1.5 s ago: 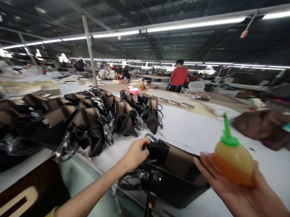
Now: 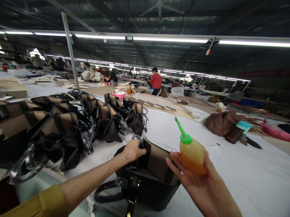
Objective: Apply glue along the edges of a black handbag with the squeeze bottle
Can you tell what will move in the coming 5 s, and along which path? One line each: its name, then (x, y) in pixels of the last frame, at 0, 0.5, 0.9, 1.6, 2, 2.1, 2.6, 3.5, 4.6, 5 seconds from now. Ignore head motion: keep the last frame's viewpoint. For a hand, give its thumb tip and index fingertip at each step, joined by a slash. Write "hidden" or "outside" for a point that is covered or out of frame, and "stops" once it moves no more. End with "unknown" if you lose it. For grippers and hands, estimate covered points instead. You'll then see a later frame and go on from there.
glue squeeze bottle with green nozzle: (193, 156) (192, 155) (192, 155) (204, 162) (218, 176) (223, 179) (215, 181) (203, 176) (200, 182) (200, 181)
black handbag with tan lining: (149, 178) (149, 179) (149, 176) (149, 170) (134, 180) (128, 182) (122, 191) (122, 195) (121, 197) (124, 195)
left hand: (146, 150)/(142, 151) (143, 154)/(145, 147) (145, 152)/(145, 154) (145, 143)/(146, 142) (149, 142)/(149, 142) (148, 146)/(148, 145) (148, 162)/(146, 158) (146, 168)/(146, 165) (146, 168)/(145, 165) (146, 165)/(146, 161)
right hand: (203, 149)/(184, 146) (201, 148)/(185, 146) (203, 149)/(187, 147) (216, 154)/(193, 150) (227, 167)/(205, 163) (232, 173)/(215, 165) (220, 184)/(222, 169) (205, 180)/(208, 165) (202, 188)/(204, 172) (201, 187)/(204, 170)

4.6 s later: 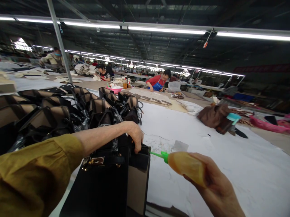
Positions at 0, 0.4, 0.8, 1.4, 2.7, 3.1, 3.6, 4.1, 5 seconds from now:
glue squeeze bottle with green nozzle: (185, 165) (185, 164) (184, 165) (183, 166) (181, 181) (179, 185) (177, 188) (175, 181) (169, 161)
black handbag with tan lining: (112, 182) (115, 180) (116, 181) (117, 178) (117, 175) (118, 173) (120, 170) (124, 161) (123, 146)
left hand: (137, 156)/(137, 154) (137, 153)/(138, 150) (137, 152)/(137, 148) (137, 150)/(137, 147) (138, 149)/(138, 146) (138, 147)/(137, 145) (140, 144)/(138, 142) (139, 140)/(140, 135) (140, 139)/(141, 134)
right hand: (186, 169)/(189, 156) (185, 169)/(189, 155) (184, 167)/(188, 156) (183, 169)/(187, 156) (180, 185)/(184, 171) (180, 190)/(181, 174) (178, 194)/(178, 178) (177, 184)/(179, 173) (170, 161)/(173, 156)

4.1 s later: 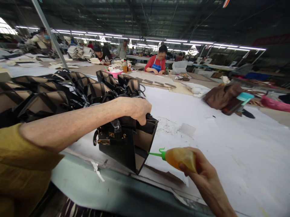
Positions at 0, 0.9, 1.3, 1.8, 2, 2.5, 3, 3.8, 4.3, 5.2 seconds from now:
glue squeeze bottle with green nozzle: (179, 159) (173, 141) (169, 137) (167, 139) (167, 140) (166, 144) (166, 145) (166, 149) (166, 152) (166, 152)
black handbag with tan lining: (127, 142) (126, 129) (126, 129) (126, 134) (125, 136) (124, 141) (121, 145) (120, 149) stops
left hand: (142, 122)/(142, 117) (142, 121)/(143, 116) (141, 121)/(142, 118) (142, 127)/(139, 125) (141, 128)/(138, 127) (138, 132)/(135, 131) (137, 138)/(135, 137) (136, 146)/(134, 143) stops
right hand: (181, 162)/(184, 151) (174, 141)/(178, 136) (169, 138)/(173, 133) (167, 140)/(172, 135) (167, 141)/(171, 136) (165, 144)/(169, 139) (165, 146)/(168, 141) (166, 148)/(169, 145) (166, 152)/(168, 148) (166, 152)/(169, 148)

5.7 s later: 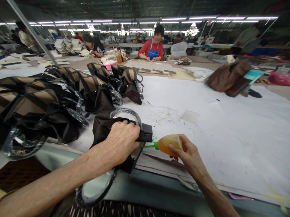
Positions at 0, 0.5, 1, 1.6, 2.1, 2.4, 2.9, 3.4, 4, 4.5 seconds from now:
glue squeeze bottle with green nozzle: (169, 145) (169, 150) (170, 155) (170, 160) (171, 160) (172, 163) (171, 164) (174, 173) (174, 169) (178, 171)
right hand: (169, 143)/(171, 141) (170, 148)/(171, 145) (171, 153)/(172, 151) (171, 157)/(169, 155) (173, 155)/(170, 155) (174, 158)/(169, 158) (173, 160)/(170, 161) (175, 168)/(173, 165) (175, 171)/(178, 160) (179, 168)/(181, 163)

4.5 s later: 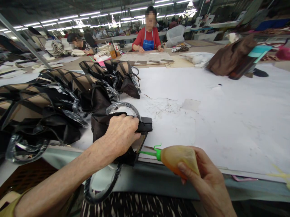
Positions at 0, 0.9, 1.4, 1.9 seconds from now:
glue squeeze bottle with green nozzle: (178, 161) (172, 144) (168, 128) (168, 132)
black handbag with tan lining: (118, 139) (119, 139) (118, 134) (119, 133)
left hand: (136, 131)/(132, 128) (136, 129)/(133, 127) (135, 127)/(131, 123) (135, 123)/(130, 121)
right hand: (178, 158)/(181, 152) (172, 143)/(176, 138) (166, 129)/(171, 123) (166, 132)/(172, 125)

